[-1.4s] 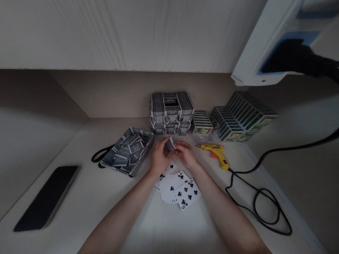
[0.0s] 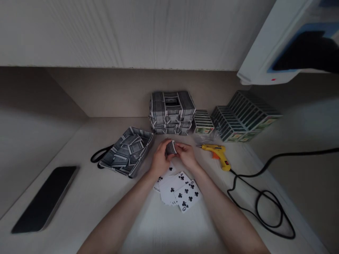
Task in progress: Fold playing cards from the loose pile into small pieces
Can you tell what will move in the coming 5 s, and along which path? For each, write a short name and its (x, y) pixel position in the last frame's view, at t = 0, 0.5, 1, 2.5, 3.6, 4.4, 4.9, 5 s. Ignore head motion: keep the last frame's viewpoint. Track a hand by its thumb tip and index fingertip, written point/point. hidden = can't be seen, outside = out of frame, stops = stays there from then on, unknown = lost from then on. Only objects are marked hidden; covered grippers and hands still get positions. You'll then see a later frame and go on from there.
folded grey patterned card piece: (171, 147) (170, 147) (170, 147) (167, 140) (123, 158) stops
four of clubs playing card: (169, 171) (169, 171) (169, 171) (169, 171) hidden (166, 158) (178, 141) (177, 142)
left hand: (171, 154)/(172, 141) (170, 154)/(172, 140) (170, 153)/(172, 140) (163, 141)/(164, 151) (174, 157)/(173, 156) (162, 143)/(163, 148) (197, 208)/(197, 181) (194, 209)/(196, 182)
right hand: (174, 146)/(171, 146) (172, 148)/(171, 142) (171, 150)/(169, 144) (181, 140)/(176, 148) (179, 141)/(176, 146) (168, 151)/(173, 156) (185, 138)/(186, 145) (184, 139)/(186, 145)

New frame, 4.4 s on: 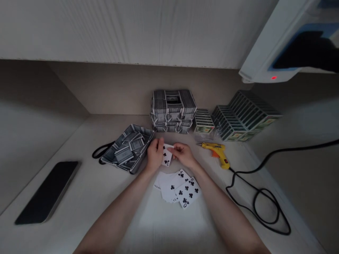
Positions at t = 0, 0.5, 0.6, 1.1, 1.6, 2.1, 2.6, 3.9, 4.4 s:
four of clubs playing card: (167, 155) (178, 138) (177, 138) (179, 135) (177, 135) (173, 141) (178, 139) stops
six of clubs playing card: (188, 192) (188, 192) (191, 190) (184, 169) (169, 143) (167, 145) (171, 141) stops
left hand: (163, 140)/(164, 146) (196, 204)/(196, 178) (193, 204)/(195, 179) (190, 172)/(189, 165) (172, 143)/(166, 138) (172, 144)/(164, 144) (166, 141)/(167, 140) stops
right hand: (169, 148)/(173, 154) (185, 136)/(186, 143) (185, 137)/(186, 143) (185, 137)/(187, 142) (180, 140)/(181, 143) (174, 145)/(175, 149) (177, 141)/(175, 145) (174, 142)/(174, 143) (175, 142)/(174, 142)

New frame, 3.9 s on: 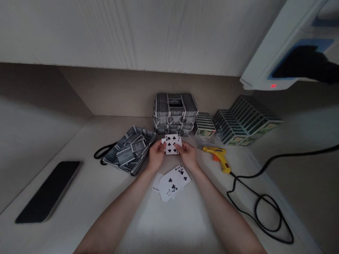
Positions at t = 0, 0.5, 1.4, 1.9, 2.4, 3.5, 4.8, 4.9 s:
left hand: (167, 143)/(168, 141) (168, 144)/(168, 141) (169, 145)/(170, 142) (167, 143)/(169, 143) (167, 143)/(169, 141) (173, 147)/(173, 148) (169, 143)/(166, 153) (169, 143)/(167, 153)

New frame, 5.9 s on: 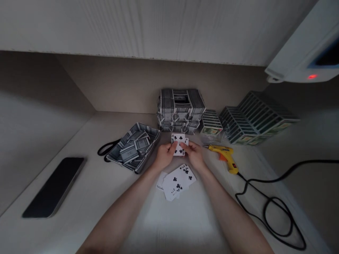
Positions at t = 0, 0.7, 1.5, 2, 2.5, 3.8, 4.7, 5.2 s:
left hand: (177, 143)/(176, 153) (178, 145)/(175, 156) (179, 145)/(176, 156) (179, 145)/(177, 156) (178, 144)/(174, 155) (174, 141)/(173, 143) (178, 148)/(178, 148) (176, 146)/(176, 146)

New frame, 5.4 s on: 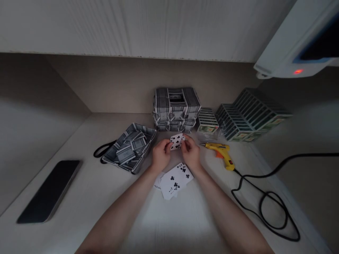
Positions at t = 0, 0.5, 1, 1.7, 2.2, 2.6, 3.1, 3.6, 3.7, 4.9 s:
six of clubs playing card: (176, 141) (177, 142) (178, 143) (182, 146) (179, 145) (179, 145) (175, 141) (176, 142) stops
left hand: (171, 144)/(172, 144) (171, 145)/(173, 145) (174, 147)/(176, 145) (177, 152)/(181, 151) (174, 151)/(177, 149) (173, 151)/(177, 149) (171, 146)/(171, 149) (173, 147)/(171, 151) (173, 147)/(172, 152) (178, 151)/(177, 156)
right hand: (182, 142)/(182, 135) (183, 143)/(182, 138) (184, 142)/(182, 139) (186, 142)/(183, 138) (185, 144)/(183, 139) (185, 143)/(182, 138) (183, 142)/(181, 139) (183, 143)/(180, 142) stops

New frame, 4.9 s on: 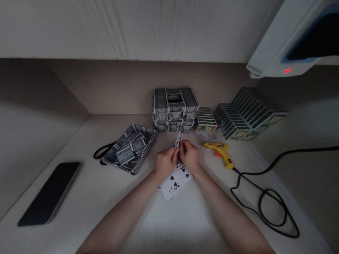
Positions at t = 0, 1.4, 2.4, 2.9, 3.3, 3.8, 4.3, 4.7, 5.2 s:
left hand: (177, 151)/(176, 156) (170, 145)/(171, 148) (171, 145)/(170, 147) (176, 148)/(176, 152) (174, 147)/(172, 151) (171, 142)/(172, 146) (172, 142)/(171, 151) stops
right hand: (181, 143)/(180, 144) (180, 143)/(178, 143) (179, 144)/(177, 144) (181, 144)/(179, 145) (180, 145)/(178, 146) (183, 139)/(178, 150) (177, 141)/(180, 150) (181, 139)/(181, 150) (178, 141)/(178, 151)

